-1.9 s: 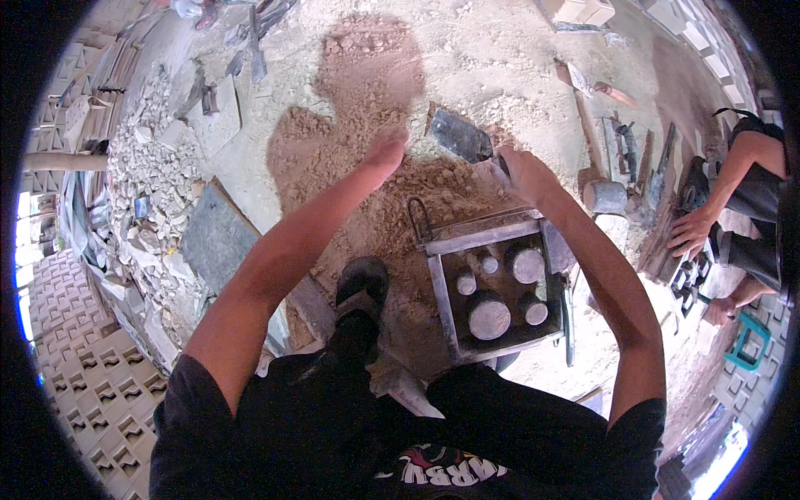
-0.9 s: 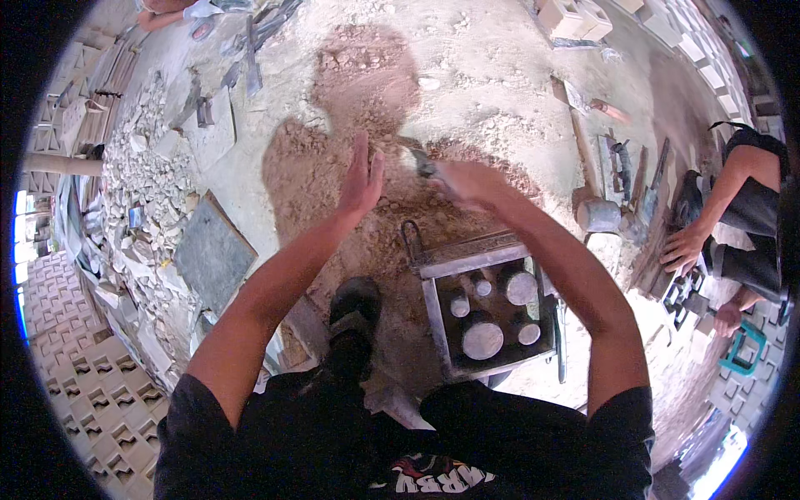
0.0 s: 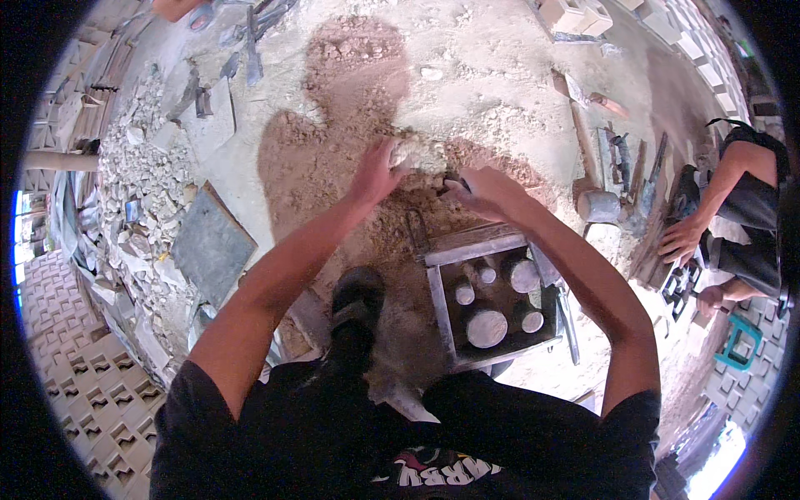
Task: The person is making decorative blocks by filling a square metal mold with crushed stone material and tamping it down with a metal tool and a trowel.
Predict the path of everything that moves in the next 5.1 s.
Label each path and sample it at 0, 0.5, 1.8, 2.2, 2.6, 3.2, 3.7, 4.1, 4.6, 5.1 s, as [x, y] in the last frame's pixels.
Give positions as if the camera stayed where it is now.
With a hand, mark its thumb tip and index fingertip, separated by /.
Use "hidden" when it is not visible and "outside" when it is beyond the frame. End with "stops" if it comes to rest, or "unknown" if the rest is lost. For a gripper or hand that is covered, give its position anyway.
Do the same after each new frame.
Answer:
metal trowel with dark handle: [435, 172] [459, 132] [465, 143] [472, 148] [467, 148] [421, 145] [460, 132] [459, 133] [458, 178] [457, 164]
left hand: [411, 163]/[396, 136] [406, 133]/[389, 153] [394, 131]/[374, 142] [402, 138]/[394, 138] [399, 139]/[396, 138] [393, 135]/[385, 118] [395, 122]/[384, 132] [402, 129]/[399, 130] [407, 191]/[386, 146] [391, 143]/[377, 125]
right hand: [451, 188]/[471, 187] [491, 167]/[500, 157] [474, 162]/[489, 164] [482, 167]/[496, 170] [480, 168]/[492, 166] [436, 164]/[448, 166] [474, 162]/[482, 165] [491, 168]/[498, 160] [468, 182]/[480, 181] [468, 176]/[478, 173]

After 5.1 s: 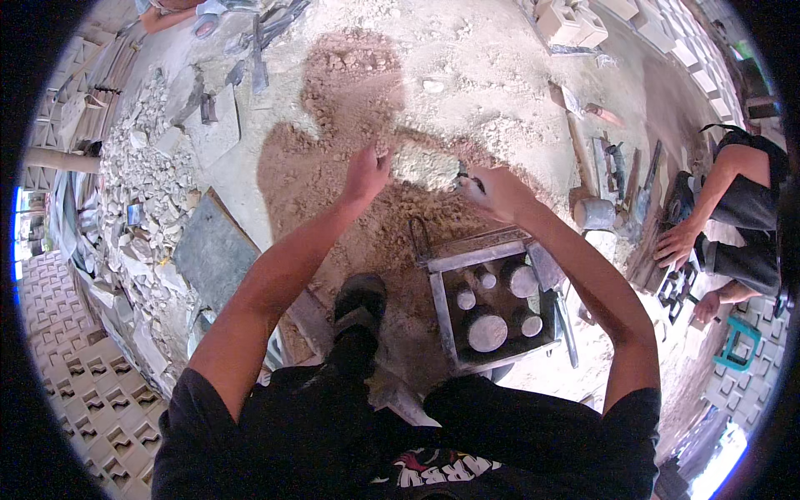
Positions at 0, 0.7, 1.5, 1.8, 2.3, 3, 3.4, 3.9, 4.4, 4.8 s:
metal trowel with dark handle: [455, 174] [450, 150] [417, 184] [438, 176] [451, 144] [487, 195] [424, 188] [432, 141] [453, 140] [445, 162]
left hand: [391, 154]/[376, 136] [398, 148]/[406, 156] [400, 176]/[370, 145] [383, 143]/[362, 130] [398, 147]/[396, 152] [394, 217]/[380, 168] [381, 192]/[376, 158] [379, 123]/[370, 119] [396, 166]/[386, 164] [397, 212]/[414, 201]
right hand: [465, 185]/[475, 182] [471, 173]/[482, 165] [421, 191]/[435, 192] [439, 187]/[452, 185] [474, 178]/[483, 163] [501, 198]/[519, 194] [426, 197]/[443, 194] [459, 170]/[474, 166] [477, 170]/[490, 164] [471, 186]/[484, 179]

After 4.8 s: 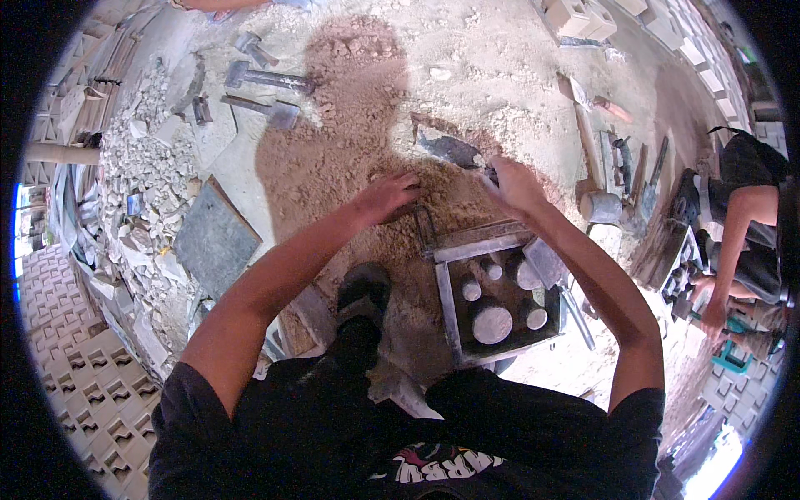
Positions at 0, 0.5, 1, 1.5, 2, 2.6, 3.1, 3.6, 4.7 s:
metal trowel with dark handle: [455, 151] [455, 150] [479, 189] [438, 170] [429, 135] [458, 126] [461, 124] [463, 126] [481, 147]
left hand: [404, 201]/[422, 189] [409, 167]/[411, 163] [403, 158]/[395, 144] [404, 175]/[381, 142] [405, 142]/[405, 145] [399, 130]/[407, 146] [403, 141]/[407, 143] [406, 132]/[411, 137] [399, 118]/[394, 138]
right hand: [480, 176]/[493, 170] [483, 175]/[496, 170] [505, 192]/[521, 192] [446, 183]/[461, 180] [461, 174]/[470, 166] [484, 167]/[488, 158] [480, 161]/[490, 157] [486, 162]/[492, 158] [482, 168]/[493, 163]

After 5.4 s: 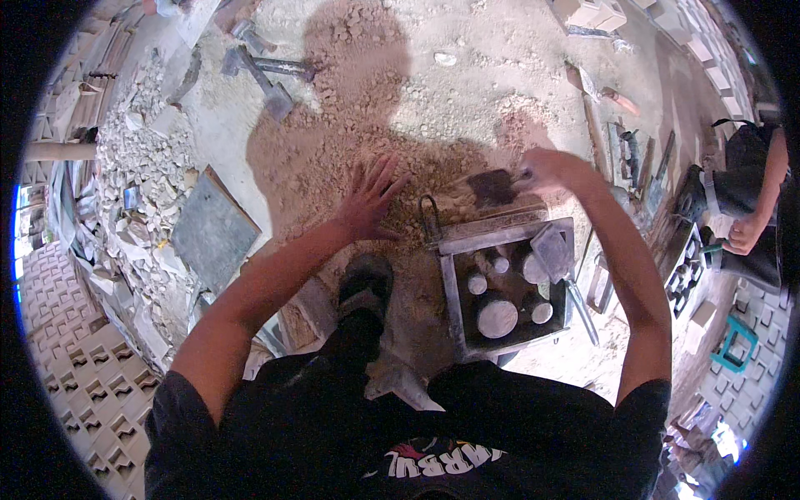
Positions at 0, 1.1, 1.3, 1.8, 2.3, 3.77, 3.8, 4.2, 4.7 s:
metal trowel with dark handle: [492, 187] [469, 110] [468, 115] [462, 118] [467, 118] [450, 117] [448, 126] [436, 143] [508, 167]
left hand: [396, 236]/[407, 171] [415, 157]/[413, 121] [413, 162]/[414, 132] [411, 132]/[399, 120] [414, 125]/[396, 104] [397, 138]/[380, 116] [401, 141]/[383, 119] [395, 125]/[376, 106] [460, 83]/[451, 88]
right hand: [520, 189]/[525, 176] [492, 136]/[505, 134] [489, 140]/[504, 142] [484, 145]/[496, 145] [484, 144]/[499, 146] [465, 149]/[477, 148] [459, 157]/[471, 155] [445, 158]/[457, 160] [522, 184]/[528, 182]

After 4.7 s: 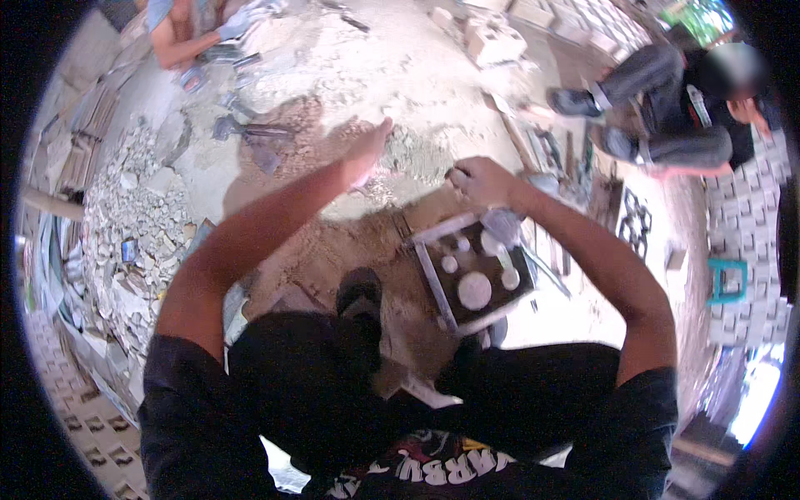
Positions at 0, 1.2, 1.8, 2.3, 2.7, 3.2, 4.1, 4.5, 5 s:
metal trowel with dark handle: [440, 167] [513, 247] [505, 247] [538, 243] [529, 249] [516, 252] [479, 261] [486, 266] [521, 275]
left hand: [395, 118]/[390, 127] [487, 219]/[499, 226] [481, 301]/[487, 265] [502, 299]/[521, 269] [482, 289]/[498, 264] [470, 279]/[474, 248] [465, 247]/[464, 242] [452, 265]/[464, 253] [465, 272]/[462, 254]
right hand: [452, 174]/[458, 175] [518, 266]/[524, 265] [538, 266]/[546, 259] [567, 267]/[574, 262] [555, 271]/[563, 266] [542, 272]/[552, 262] [501, 292]/[503, 287] [502, 301]/[501, 298] [547, 298]/[550, 298]

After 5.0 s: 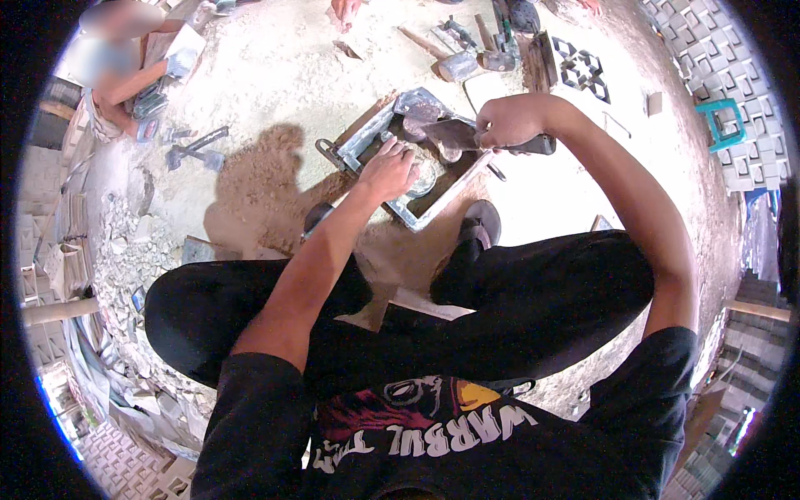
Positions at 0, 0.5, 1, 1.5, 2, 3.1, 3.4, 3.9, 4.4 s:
metal trowel with dark handle: [450, 134] [468, 115] [446, 96] [413, 85] [372, 96] [325, 127] [320, 122] [378, 102] [398, 123]
left hand: [418, 168]/[410, 154] [437, 150]/[433, 145] [420, 158]/[414, 152] [367, 116]/[371, 108] [312, 139]/[310, 130] [302, 139]/[284, 132] [280, 135]/[282, 134] [313, 92]/[333, 104] [372, 115]/[366, 121]
right hand: [487, 145]/[496, 148] [509, 134]/[508, 130] [474, 127]/[489, 121] [443, 123]/[458, 113] [409, 120]/[425, 111] [328, 129]/[348, 126] [330, 121]/[347, 119] [386, 106]/[407, 111] [428, 134]/[432, 121]

